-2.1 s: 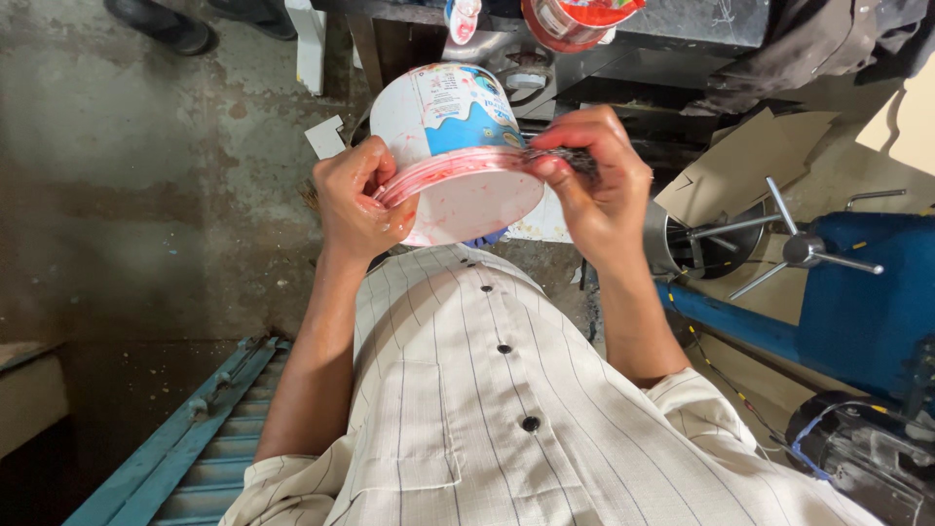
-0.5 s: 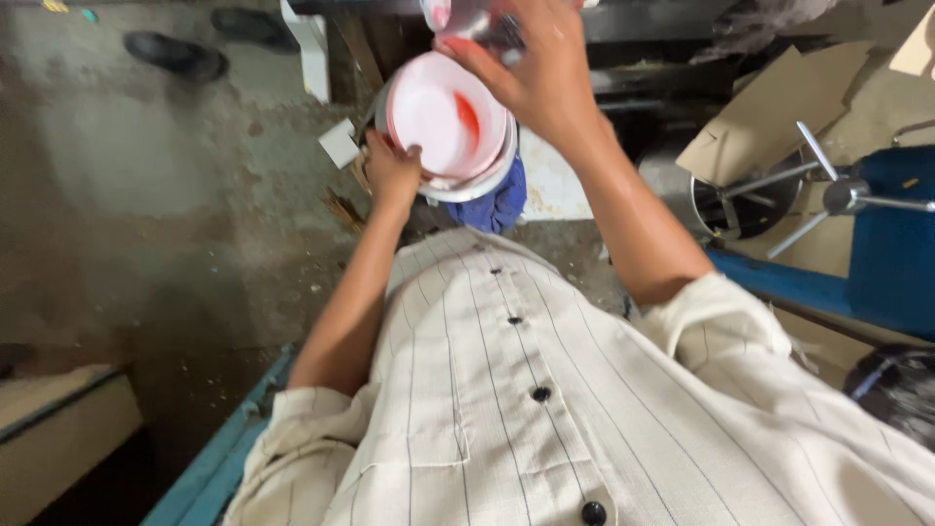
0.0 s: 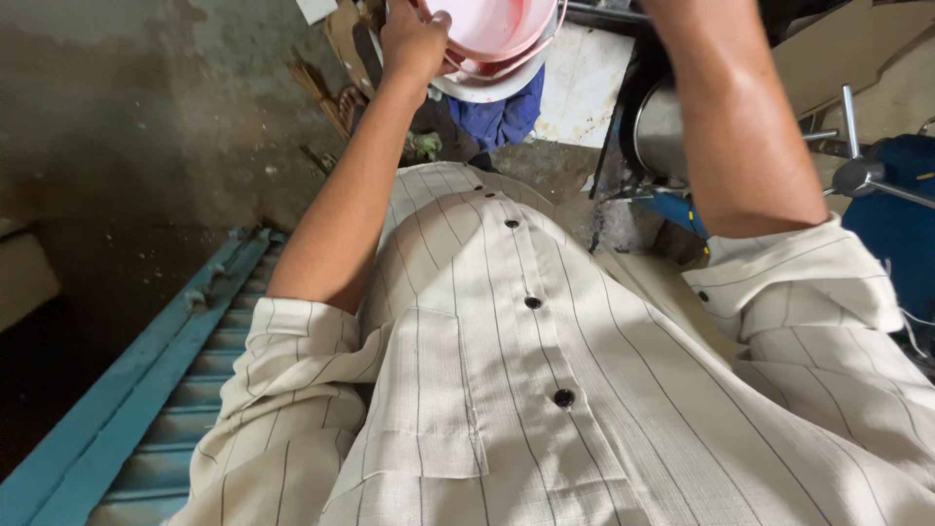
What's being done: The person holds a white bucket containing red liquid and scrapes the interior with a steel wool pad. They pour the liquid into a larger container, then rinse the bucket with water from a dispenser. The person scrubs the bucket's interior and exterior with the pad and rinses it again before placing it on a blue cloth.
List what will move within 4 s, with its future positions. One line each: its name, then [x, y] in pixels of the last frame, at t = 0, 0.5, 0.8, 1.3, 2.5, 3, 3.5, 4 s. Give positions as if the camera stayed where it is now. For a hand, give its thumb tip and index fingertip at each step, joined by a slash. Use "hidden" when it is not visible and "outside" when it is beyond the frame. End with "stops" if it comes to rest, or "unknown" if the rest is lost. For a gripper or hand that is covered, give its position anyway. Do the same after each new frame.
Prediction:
white plastic bucket with blue label: [486, 22] [490, 8] outside [478, 21] [479, 4] [472, 34] [471, 11] outside
steel wool pad: outside [530, 1] [516, 13] outside outside [490, 9] outside outside
left hand: [441, 16]/outside [452, 37]/[420, 8] [453, 41]/[422, 15] [453, 50]/[427, 38] [442, 15]/[419, 10] [442, 45]/[421, 12] [438, 29]/[412, 5] [429, 7]/outside

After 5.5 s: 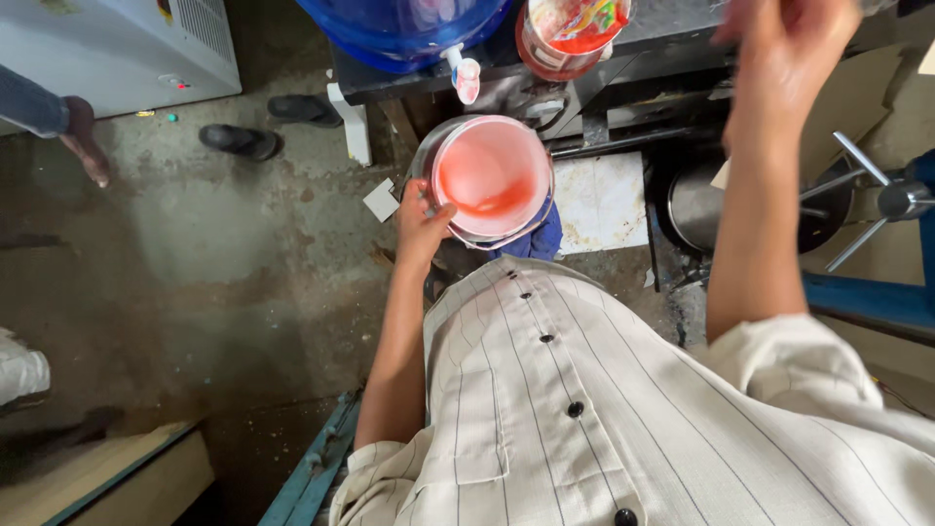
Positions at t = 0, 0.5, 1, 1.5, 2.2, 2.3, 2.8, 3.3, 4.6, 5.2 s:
white plastic bucket with blue label: [492, 177] [505, 166] [495, 161] [476, 170] [500, 158] [497, 161] [486, 171] [500, 173] [516, 162] [514, 169]
left hand: [451, 209]/[436, 190] [472, 190]/[452, 177] [459, 188]/[443, 171] [451, 201]/[435, 184] [486, 182]/[486, 169] [499, 194]/[503, 188] [477, 197]/[474, 193] [510, 196]/[500, 192] [492, 189]/[477, 162] [499, 190]/[485, 159]
right hand: outside/[744, 3] [472, 202]/[470, 199] [464, 196]/[459, 193] [513, 154]/[517, 148] [538, 170]/[556, 160] [537, 172]/[555, 160] [527, 180]/[544, 164] [540, 173]/[553, 157] [558, 120]/[562, 117] [558, 131]/[558, 118]

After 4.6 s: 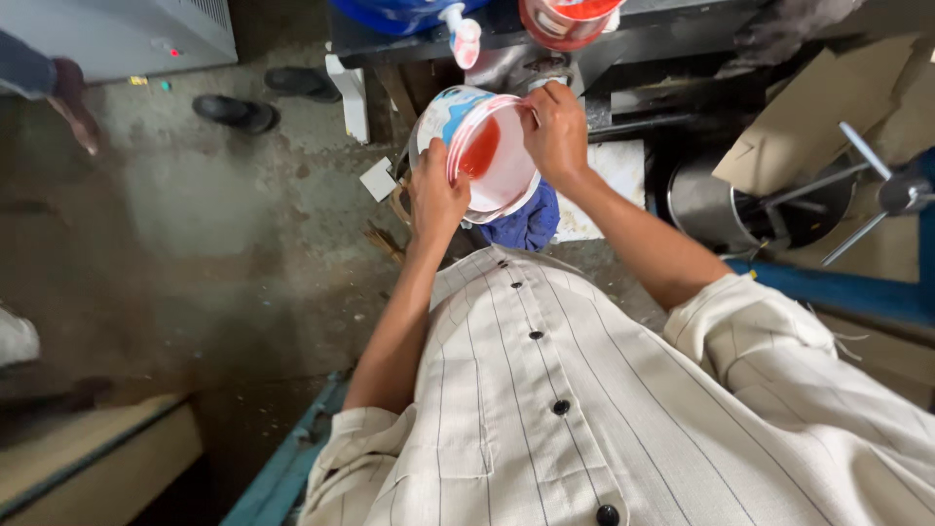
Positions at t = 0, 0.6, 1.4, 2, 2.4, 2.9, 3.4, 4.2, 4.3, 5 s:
white plastic bucket with blue label: [479, 149] [476, 156] [478, 183] [484, 175] [491, 172] [457, 163] [433, 162] [437, 122] [436, 133] [457, 178]
left hand: [455, 176]/[439, 147] [461, 177]/[446, 144] [454, 197]/[434, 180] [457, 193]/[438, 179] [463, 185]/[443, 175] [419, 175]/[403, 180] [390, 158]/[381, 165] [405, 152]/[390, 132] [390, 154]/[390, 145] [412, 173]/[414, 149]
right hand: [523, 106]/[526, 103] [523, 118]/[522, 104] [517, 116]/[517, 114] [497, 183]/[487, 161] [471, 208]/[462, 203] [447, 196]/[459, 213] [466, 223]/[463, 218] [447, 197]/[440, 182] [456, 212]/[446, 197] [513, 183]/[490, 167]

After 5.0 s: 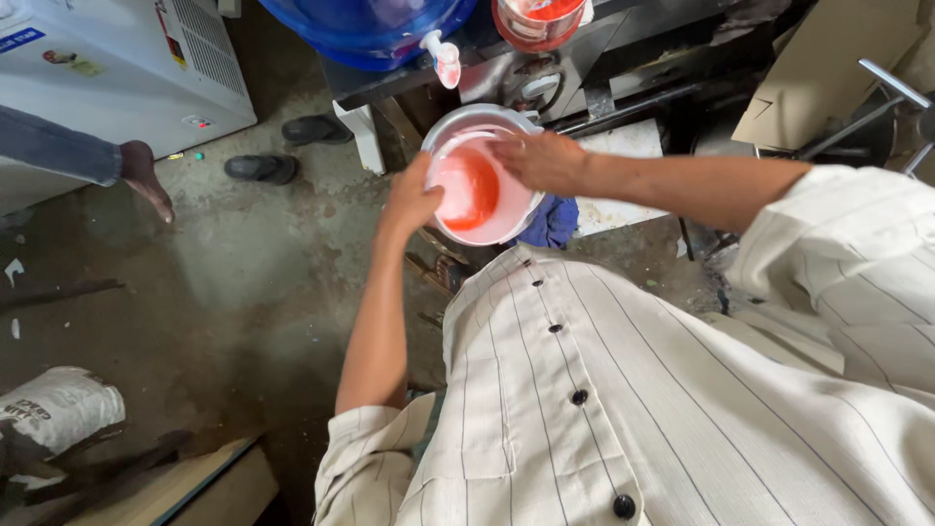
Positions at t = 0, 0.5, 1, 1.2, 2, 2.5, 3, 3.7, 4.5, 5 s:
white plastic bucket with blue label: [481, 184] [463, 156] [442, 166] [467, 177] [482, 158] [485, 166] [447, 161] [466, 159] [484, 175] [509, 161]
left hand: [437, 189]/[434, 166] [436, 185]/[421, 184] [415, 204]/[404, 199] [431, 199]/[415, 190] [449, 182]/[433, 180] [444, 185]/[431, 184] [397, 171]/[386, 174] [432, 178]/[417, 183] [445, 185]/[428, 153] [472, 168]/[451, 141]
right hand: [536, 176]/[510, 166] [473, 210]/[458, 204] [501, 144]/[498, 140] [502, 140]/[499, 137] [466, 210]/[457, 205] [475, 207]/[471, 201] [476, 222]/[490, 216] [490, 237]/[482, 213] [546, 231]/[524, 197] [554, 153]/[555, 131]

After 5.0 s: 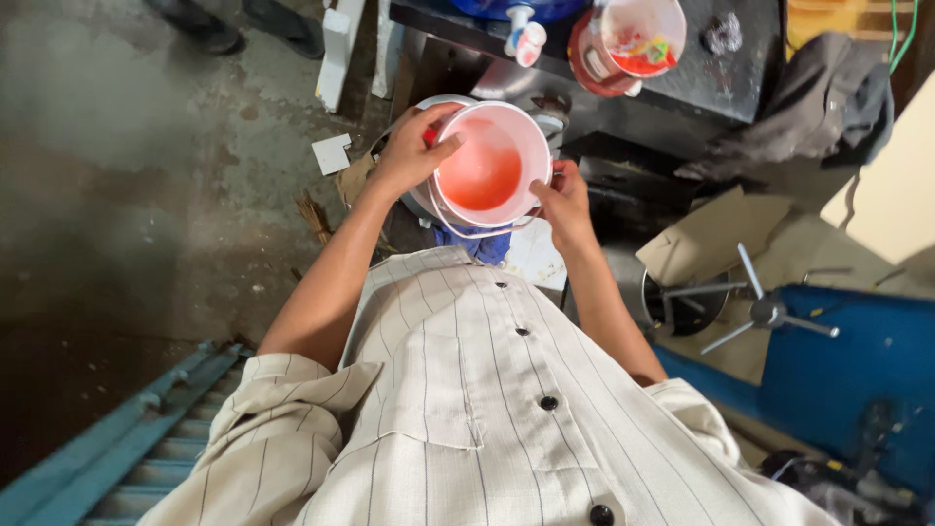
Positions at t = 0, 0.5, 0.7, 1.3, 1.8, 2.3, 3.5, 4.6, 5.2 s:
white plastic bucket with blue label: [491, 162] [512, 150] [477, 143] [502, 128] [512, 111] [509, 121] [476, 123] [442, 142] [437, 138]
left hand: [457, 144]/[456, 107] [387, 104]/[391, 105] [402, 128]/[405, 129] [444, 135]/[452, 139] [462, 138]/[462, 144] [457, 146]/[462, 148] [466, 152]/[466, 133] [433, 182]/[433, 163] [453, 107]/[435, 99]
right hand: [529, 183]/[541, 166] [536, 184]/[552, 169] [516, 166]/[529, 164] [491, 162]/[520, 148] [478, 170]/[504, 157] [491, 175]/[514, 171] [500, 64]/[532, 21] [433, 118]/[451, 95] [444, 151]/[466, 124]

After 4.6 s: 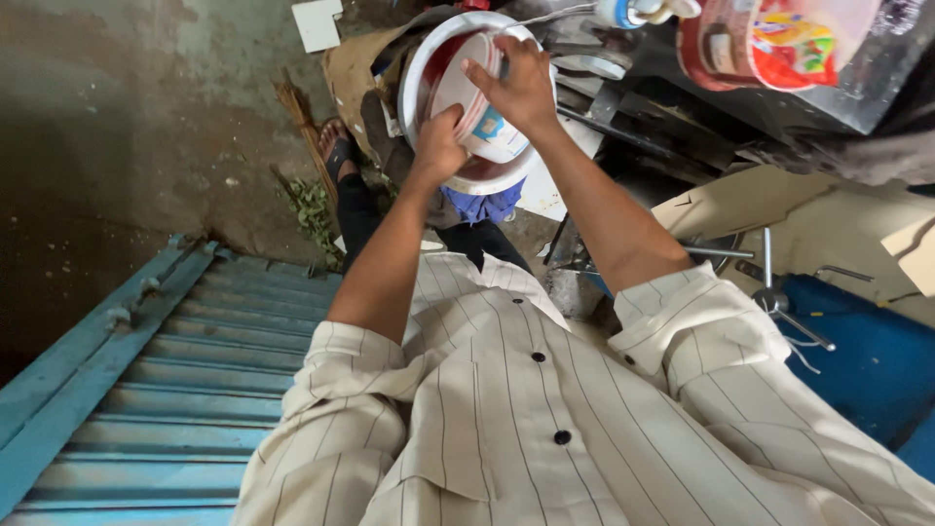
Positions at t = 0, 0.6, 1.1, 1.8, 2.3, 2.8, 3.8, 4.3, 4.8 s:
white plastic bucket with blue label: [481, 102] [471, 96] [476, 73] [476, 43] [474, 66] [467, 82] stops
left hand: [460, 144]/[462, 121] [499, 60]/[475, 43] [480, 96]/[481, 68] [466, 97]/[478, 75] [466, 96]/[478, 79] [475, 93]/[480, 81] [494, 83]/[517, 78] [455, 77]/[475, 74] [485, 24]/[503, 23]
right hand: [474, 71]/[498, 45] [483, 115]/[514, 87] [518, 64]/[513, 57] outside/[522, 1] [532, 1]/[519, 15] outside [507, 103]/[496, 77] [535, 18]/[508, 25] unknown

